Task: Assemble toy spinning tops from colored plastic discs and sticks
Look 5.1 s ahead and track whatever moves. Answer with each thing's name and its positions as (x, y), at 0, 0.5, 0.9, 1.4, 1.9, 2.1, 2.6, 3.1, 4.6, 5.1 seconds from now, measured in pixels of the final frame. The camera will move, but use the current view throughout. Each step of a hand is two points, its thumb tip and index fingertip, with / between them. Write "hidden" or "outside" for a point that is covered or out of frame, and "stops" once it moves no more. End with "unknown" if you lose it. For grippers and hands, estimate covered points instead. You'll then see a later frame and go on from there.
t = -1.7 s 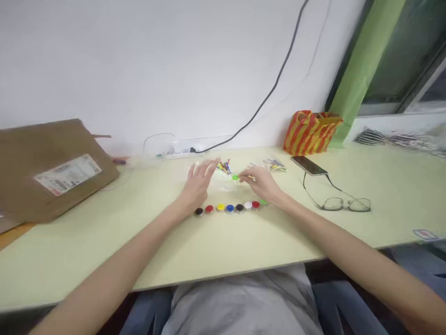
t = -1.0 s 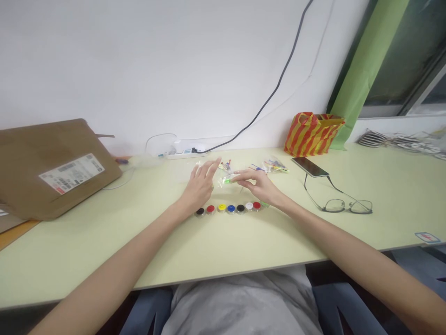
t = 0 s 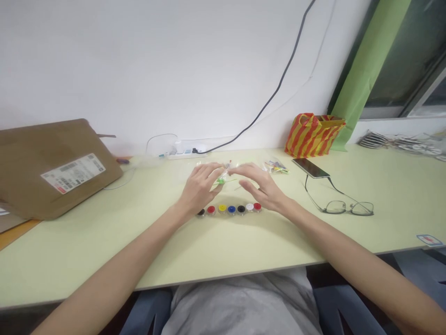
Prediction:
clear plastic bag: (224, 179) (224, 179) (225, 180) (214, 173) (219, 178) (217, 180) (220, 183) (224, 184) (230, 186) (227, 184)
green plastic top launcher: (221, 181) (219, 182) (221, 181) hidden hidden hidden hidden hidden (224, 196) (219, 193)
yellow plastic top launcher: hidden hidden (261, 182) (261, 182) (261, 182) (261, 182) (261, 181) (255, 166) (232, 184) (223, 190)
left hand: (221, 181)/(229, 172) (211, 179)/(222, 159) (205, 188)/(222, 157) (227, 183)/(217, 154) (209, 184)/(212, 156) (212, 189)/(217, 161) (213, 191)/(221, 167) (211, 186)/(223, 163) (229, 193)/(237, 164) (224, 191)/(232, 162)
right hand: (238, 183)/(226, 173) (239, 182)/(229, 185) (243, 176)/(232, 177) (208, 156)/(201, 164) (260, 171)/(255, 173) (261, 177)/(262, 180) (267, 182)/(268, 184) (261, 164)/(259, 167) (247, 177)/(238, 182) (245, 180)/(232, 183)

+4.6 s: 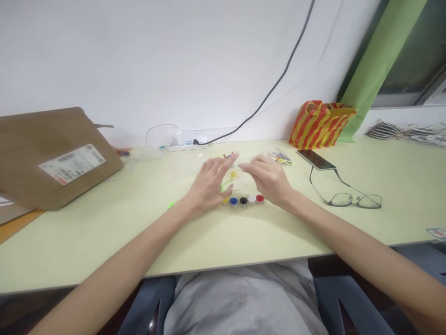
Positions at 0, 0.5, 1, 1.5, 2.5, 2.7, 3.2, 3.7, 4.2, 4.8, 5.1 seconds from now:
clear plastic bag: (231, 177) (228, 175) (223, 174) (224, 175) (228, 173) (224, 171) (225, 171) (225, 172) (229, 172) (224, 167) (225, 168)
green plastic top launcher: (224, 187) (220, 185) (212, 182) (213, 183) hidden hidden hidden hidden hidden hidden hidden
yellow plastic top launcher: (233, 175) (224, 181) (214, 178) (215, 181) (222, 181) (215, 178) (213, 180) (214, 181) (220, 182) (211, 178) (213, 179)
black plastic top launcher: hidden hidden (256, 167) (262, 151) (221, 174) (214, 171) (214, 175) (216, 176) (224, 177) hidden hidden
red plastic top launcher: (261, 164) (261, 164) (261, 164) (261, 164) (261, 164) (261, 164) (260, 164) (254, 157) (232, 171) (216, 168) (217, 170)
left hand: (230, 185)/(238, 154) (225, 182)/(233, 152) (216, 178)/(223, 148) (217, 180)/(222, 148) (224, 181)/(230, 149) (217, 178)/(220, 145) (215, 179)/(220, 148) (216, 181)/(223, 149) (224, 184)/(232, 154) (217, 177)/(218, 146) (217, 179)/(222, 148)
right hand: (249, 168)/(240, 173) (246, 171)/(233, 174) (264, 168)/(262, 169) (274, 147)/(267, 152) (247, 164)/(240, 164) (270, 150)/(265, 152) (266, 166)/(264, 167) (267, 152)/(261, 157) (242, 169)/(248, 175) (270, 162)/(264, 159) (265, 165)/(264, 168)

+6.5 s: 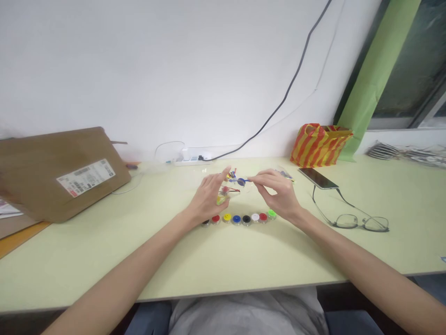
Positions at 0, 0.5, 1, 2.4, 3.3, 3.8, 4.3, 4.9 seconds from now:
clear plastic bag: (231, 190) (234, 192) (232, 198) (225, 201) (196, 164) (223, 176) (231, 206) (231, 213)
green plastic top launcher: hidden hidden hidden (213, 210) (208, 166) (234, 191) (243, 212) (246, 218)
yellow plastic top launcher: (221, 199) (224, 201) hidden hidden hidden (226, 186) (235, 215) (235, 221)
black plastic top launcher: hidden hidden hidden (219, 201) (203, 165) (218, 183) (226, 201) (225, 204)
red plastic top launcher: (225, 190) (229, 193) (228, 195) (225, 199) (197, 175) (210, 192) (223, 210) (226, 218)
blue plastic top launcher: (241, 181) (237, 189) (227, 199) (221, 204) (199, 171) (223, 181) (234, 202) (233, 210)
left hand: (226, 197)/(231, 168) (230, 201)/(236, 171) (231, 203)/(238, 172) (218, 187)/(223, 178) (213, 177)/(204, 160) (231, 189)/(225, 175) (223, 181)/(234, 184) (217, 180)/(217, 188)
right hand: (258, 183)/(247, 182) (252, 187)/(249, 192) (241, 199)/(241, 206) (247, 198)/(250, 199) (201, 140)/(197, 143) (234, 166)/(231, 175) (243, 173)/(238, 179) (251, 176)/(245, 187)

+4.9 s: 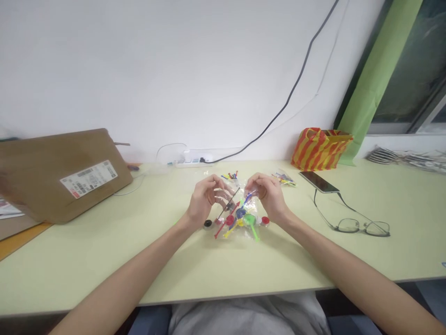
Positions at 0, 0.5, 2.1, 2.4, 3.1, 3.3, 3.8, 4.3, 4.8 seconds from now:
clear plastic bag: (237, 216) (237, 217) (275, 172) (268, 177) (275, 180) stops
yellow spinning top disc: hidden hidden (276, 210) (276, 210) (276, 210) (276, 210) (276, 210) (276, 206) (240, 189)
left hand: (221, 182)/(221, 190) (234, 185)/(224, 169) (214, 181)/(212, 172) (213, 181)/(211, 179) (214, 178)/(200, 193) (214, 179)/(199, 192) (195, 179)/(181, 185) (196, 190)/(188, 191) (226, 195)/(223, 186)
right hand: (255, 179)/(248, 190) (239, 184)/(243, 180) (271, 157)/(274, 160) (263, 167)/(265, 170) (276, 158)/(277, 153) (283, 144)/(281, 135) (265, 186)/(256, 174) (277, 208)/(279, 206) (239, 191)/(242, 193)

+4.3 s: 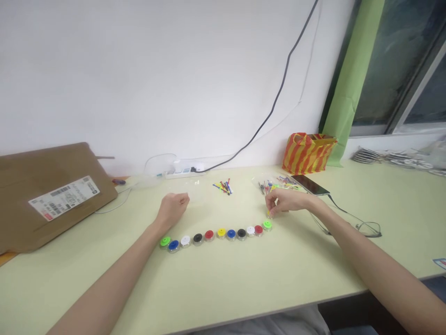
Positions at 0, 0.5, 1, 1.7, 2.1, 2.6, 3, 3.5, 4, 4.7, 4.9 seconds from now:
yellow spinning top disc: (270, 215) (230, 200) (205, 196) (209, 199) (209, 199) (209, 198) (229, 202) (231, 205) (230, 208) stops
yellow plastic stick: hidden hidden hidden hidden hidden (224, 183) (233, 192) (228, 202) (227, 207) stops
left hand: (186, 202)/(177, 204) (217, 206)/(214, 197) (207, 200)/(206, 200) (211, 204)/(209, 204) (211, 205)/(209, 205) (211, 205)/(209, 205) (228, 207)/(225, 209) (230, 208)/(225, 212) (231, 212)/(234, 207) (230, 211)/(232, 211) (230, 212)/(232, 211)
right hand: (271, 216)/(273, 213) (230, 202)/(233, 203) (225, 185)/(225, 185) (223, 190)/(223, 187) (226, 186)/(225, 185) (225, 180)/(224, 181) (232, 191)/(233, 193) (232, 203)/(235, 206) stops

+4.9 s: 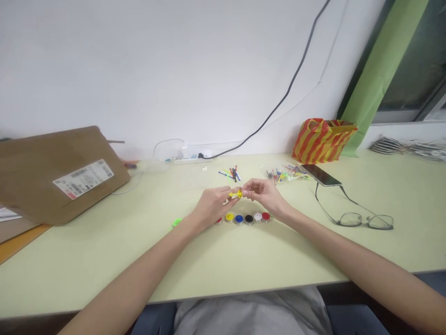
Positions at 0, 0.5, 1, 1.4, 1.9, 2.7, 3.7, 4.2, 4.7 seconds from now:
yellow plastic stick: (233, 195) (244, 197) (243, 202) (235, 202) (233, 203) (230, 203) (230, 203) (230, 204) (231, 201)
left hand: (238, 198)/(240, 198) (240, 202)/(241, 205) (235, 203)/(239, 209) (231, 201)/(239, 205) (232, 203)/(236, 207) (228, 205)/(235, 208) (231, 205)/(233, 208) (231, 205)/(232, 209) (231, 201)/(234, 207)
right hand: (239, 193)/(243, 193) (243, 198)/(248, 200) (240, 204)/(248, 202) (242, 198)/(245, 200) (241, 200)/(244, 201) (238, 202)/(242, 202) (232, 203)/(239, 201) (236, 203)/(241, 201) (238, 199)/(242, 200)

